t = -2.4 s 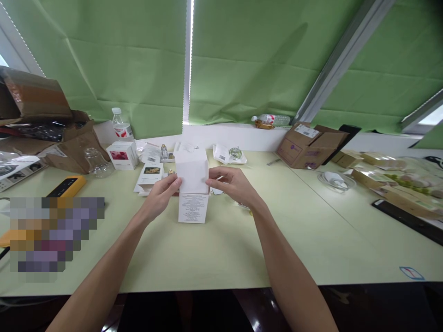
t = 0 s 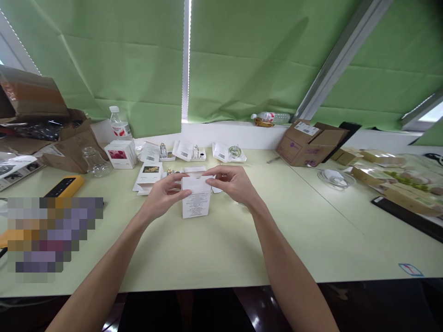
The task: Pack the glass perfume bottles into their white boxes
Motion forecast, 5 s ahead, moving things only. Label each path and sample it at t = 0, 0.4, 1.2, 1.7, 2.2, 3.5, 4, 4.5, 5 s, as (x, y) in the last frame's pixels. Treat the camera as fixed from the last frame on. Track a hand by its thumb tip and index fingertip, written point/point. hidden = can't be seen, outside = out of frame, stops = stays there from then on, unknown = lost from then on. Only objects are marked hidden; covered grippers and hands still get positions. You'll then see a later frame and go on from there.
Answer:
right hand: (208, 180)/(203, 176) (207, 183)/(202, 182) (207, 180)/(203, 180) (208, 178)/(205, 179) (207, 180)/(204, 181) (203, 183)/(202, 183) (200, 193)/(203, 198) (197, 199)/(198, 208) (198, 190)/(195, 196)

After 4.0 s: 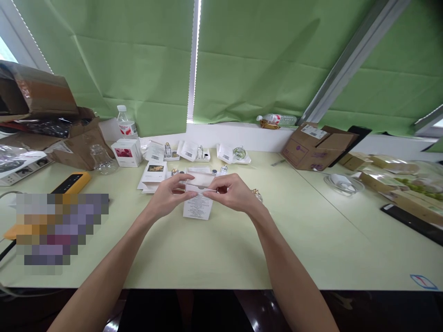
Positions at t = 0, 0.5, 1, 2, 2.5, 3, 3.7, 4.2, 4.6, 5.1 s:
white printed perfume box: (199, 201) (196, 201) (196, 201) (197, 201) (197, 200) (197, 201) (197, 202) (198, 202) (195, 218) (181, 236)
left hand: (197, 192)/(196, 181) (192, 186)/(197, 179) (195, 197)/(198, 179) (193, 187)/(199, 185) (185, 186)/(194, 179) (187, 187)/(195, 182) (192, 190)/(195, 183) (194, 207)/(200, 185) (193, 204)/(199, 190) (184, 220)/(188, 196)
right hand: (205, 193)/(208, 198) (202, 199)/(203, 208) (203, 191)/(199, 196) (203, 202)/(201, 193) (205, 202)/(199, 188) unknown

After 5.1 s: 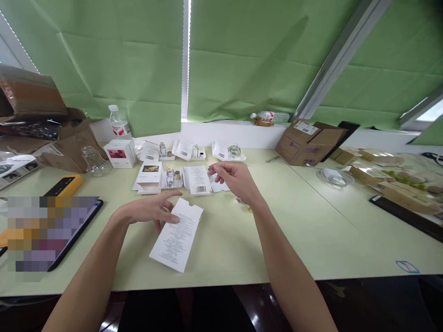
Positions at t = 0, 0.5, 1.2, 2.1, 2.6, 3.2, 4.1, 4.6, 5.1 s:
white printed perfume box: (176, 235) (168, 229) (155, 219) (149, 215) stops
round glass perfume bottle: (242, 200) (242, 200) (233, 196) (216, 201) (215, 200) (209, 199) stops
gold perfume cap: (249, 209) (249, 209) (249, 209) (249, 209) (249, 206) (229, 201) (223, 200) stops
gold spray pump with tube: hidden hidden hidden hidden hidden hidden (225, 197) (230, 190) (233, 190)
left hand: (179, 220)/(184, 195) (172, 214)/(174, 196) (161, 205)/(161, 193) (213, 208)/(209, 194) (214, 204)/(207, 203) (211, 203)/(203, 203) (210, 204)/(204, 203) stops
right hand: (216, 166)/(210, 171) (252, 182)/(250, 177) (236, 199)/(244, 200) (242, 194)/(241, 194) (252, 211)/(249, 206) (230, 209)/(230, 210) (225, 204)/(217, 199) (228, 194)/(224, 194) (231, 192)/(227, 188)

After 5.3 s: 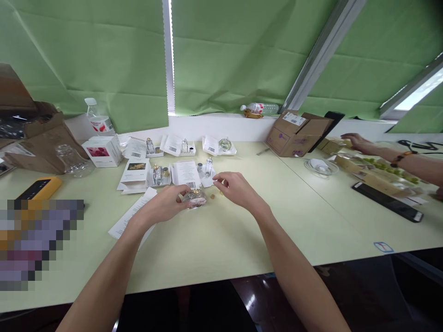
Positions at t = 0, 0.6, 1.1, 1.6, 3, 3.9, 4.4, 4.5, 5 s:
gold spray pump with tube: (220, 182) (211, 192) (208, 190) (198, 186) (195, 187) stops
right hand: (217, 183)/(213, 183) (220, 197)/(216, 202) (213, 193)/(213, 201) (202, 187)/(197, 184) (198, 189)/(192, 186) (200, 192)/(195, 194) stops

